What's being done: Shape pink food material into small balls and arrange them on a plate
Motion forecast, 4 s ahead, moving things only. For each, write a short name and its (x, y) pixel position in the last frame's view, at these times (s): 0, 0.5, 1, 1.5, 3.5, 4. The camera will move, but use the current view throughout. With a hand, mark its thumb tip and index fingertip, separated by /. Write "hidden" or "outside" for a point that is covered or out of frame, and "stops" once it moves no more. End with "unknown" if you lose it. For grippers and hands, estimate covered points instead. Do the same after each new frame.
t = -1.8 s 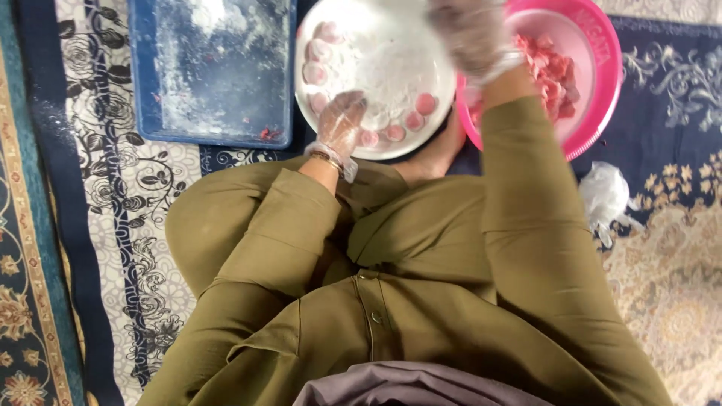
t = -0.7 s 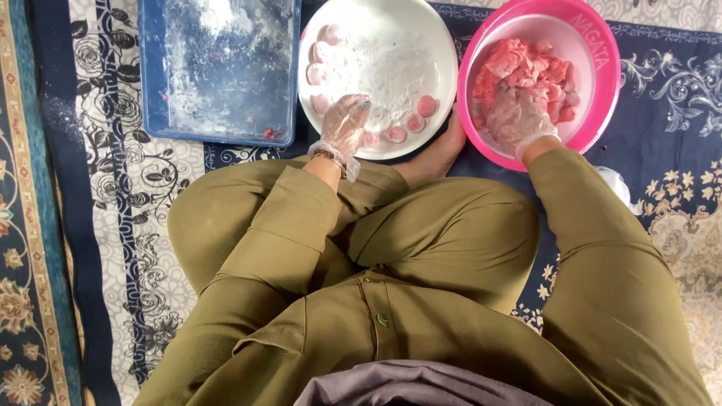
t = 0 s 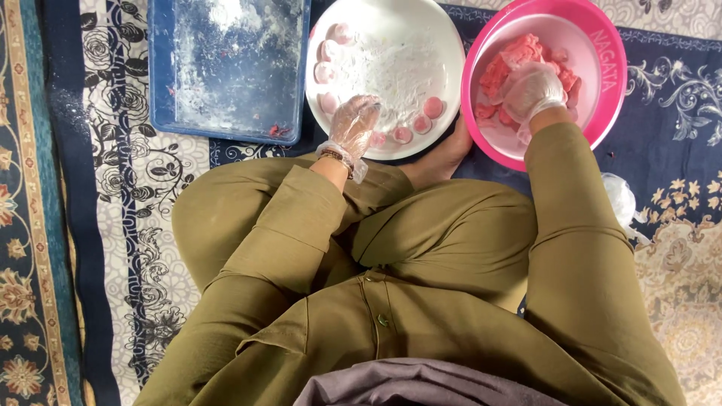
piece of pink dough: hidden hidden hidden (410, 84) (362, 82) (380, 95)
left hand: (379, 109)/(378, 105) (376, 111)/(374, 101) (381, 113)/(378, 105) (371, 92)/(406, 77) (376, 95)/(362, 65) (391, 99)/(386, 104)
right hand: (499, 104)/(502, 107) (504, 100)/(505, 103) (514, 114)/(519, 117) (406, 104)/(392, 93) (381, 72)/(366, 69) (378, 76)/(380, 97)

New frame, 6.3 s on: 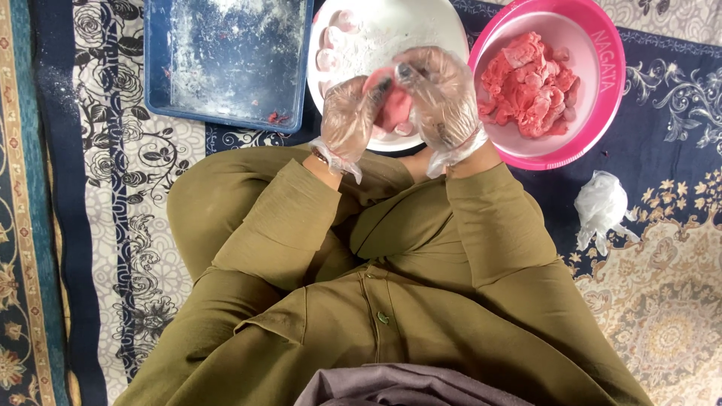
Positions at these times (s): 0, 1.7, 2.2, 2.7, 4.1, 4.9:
piece of pink dough: (389, 99) (382, 82) (382, 95) (386, 64) (399, 61) (409, 73)
left hand: (349, 112)/(362, 119) (368, 82)/(372, 77) (379, 72)/(375, 62) (362, 62)/(361, 56) (411, 94)/(386, 48) (418, 109)/(407, 66)
right hand: (423, 91)/(397, 64) (396, 71)/(390, 60) (398, 96)/(382, 94) (417, 73)/(415, 77) (420, 72)/(424, 74) (417, 66)/(428, 52)

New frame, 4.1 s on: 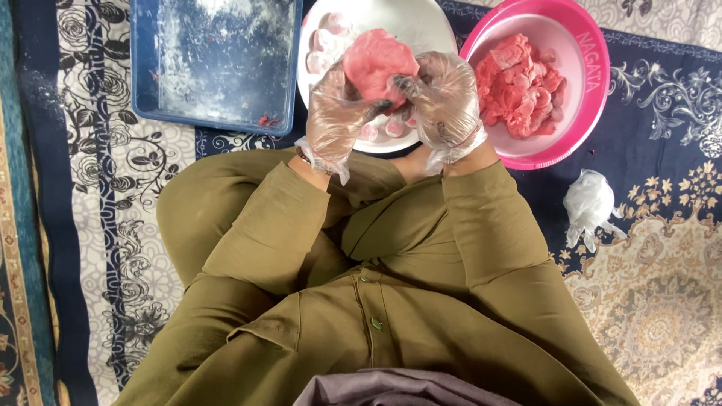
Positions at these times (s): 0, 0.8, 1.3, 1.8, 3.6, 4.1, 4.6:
piece of pink dough: (379, 68) (389, 80) (385, 81) (381, 105) (390, 93) (395, 83) (368, 73)
left hand: (393, 100)/(368, 55) (400, 116)/(387, 73) (364, 91)/(359, 81) (323, 125)/(332, 137) (384, 69)/(400, 63) (381, 74)/(382, 72) (364, 133)/(369, 61)
right hand: (398, 79)/(402, 82) (396, 73)/(407, 59) (405, 69)/(406, 64) (391, 95)/(394, 86) (385, 83)/(389, 72) (386, 71)/(388, 72) (394, 95)/(371, 70)

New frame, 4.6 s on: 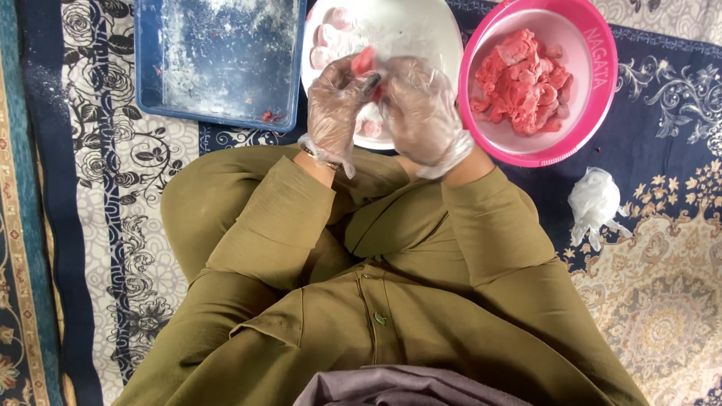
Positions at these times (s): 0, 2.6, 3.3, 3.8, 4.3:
piece of pink dough: (367, 70) (376, 91) (399, 73) (394, 85) (391, 95)
left hand: (362, 131)/(368, 58) (317, 89)/(302, 98) (380, 92)/(383, 93) (377, 80)/(372, 72) (367, 85)/(385, 80)
right hand: (393, 92)/(370, 67) (390, 88)/(369, 77) (403, 86)/(405, 56) (411, 68)/(413, 60) (388, 79)/(391, 82)

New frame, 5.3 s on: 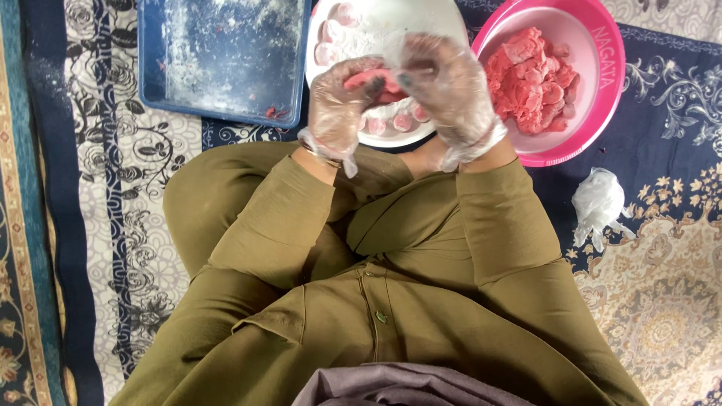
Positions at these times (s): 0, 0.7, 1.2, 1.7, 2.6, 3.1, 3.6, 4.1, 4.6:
piece of pink dough: (377, 85) (400, 81) (380, 66) (389, 67) (390, 73) (398, 91) (393, 84) (398, 85) (396, 94)
left hand: (389, 73)/(384, 60) (351, 69)/(365, 47) (380, 75)/(373, 49) (379, 77)/(377, 59) (374, 72)/(377, 23) (386, 74)/(379, 68) (405, 91)/(403, 86) (399, 143)/(399, 125) (390, 111)/(395, 102)
right hand: (394, 74)/(392, 69) (405, 47)/(409, 70) (395, 70)/(391, 75) (393, 60)/(391, 66) (392, 77)/(394, 57) (393, 76)/(389, 79) (398, 76)/(401, 69) (412, 78)/(406, 58) (390, 88)/(385, 61)

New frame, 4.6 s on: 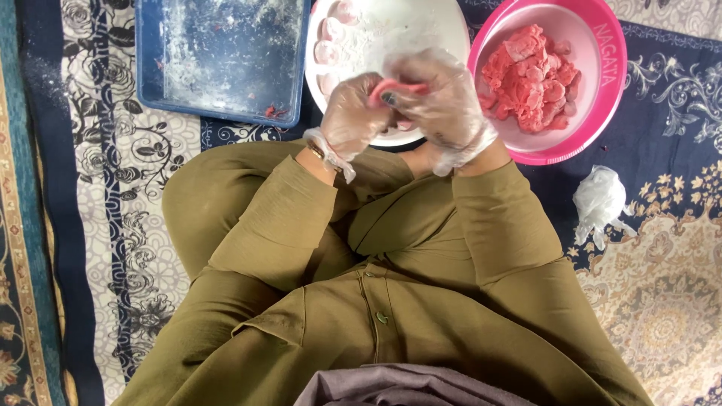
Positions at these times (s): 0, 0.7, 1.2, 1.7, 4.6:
piece of pink dough: (393, 90) (401, 78) (398, 81) (373, 93) (391, 82)
left hand: (387, 108)/(391, 99) (384, 84)/(384, 80) (394, 84)/(389, 79) (364, 77)/(372, 74) (368, 60)/(369, 29)
right hand: (386, 84)/(381, 57) (406, 71)/(402, 82) (401, 60)/(416, 50) (377, 100)/(367, 89) (440, 173)/(396, 83)

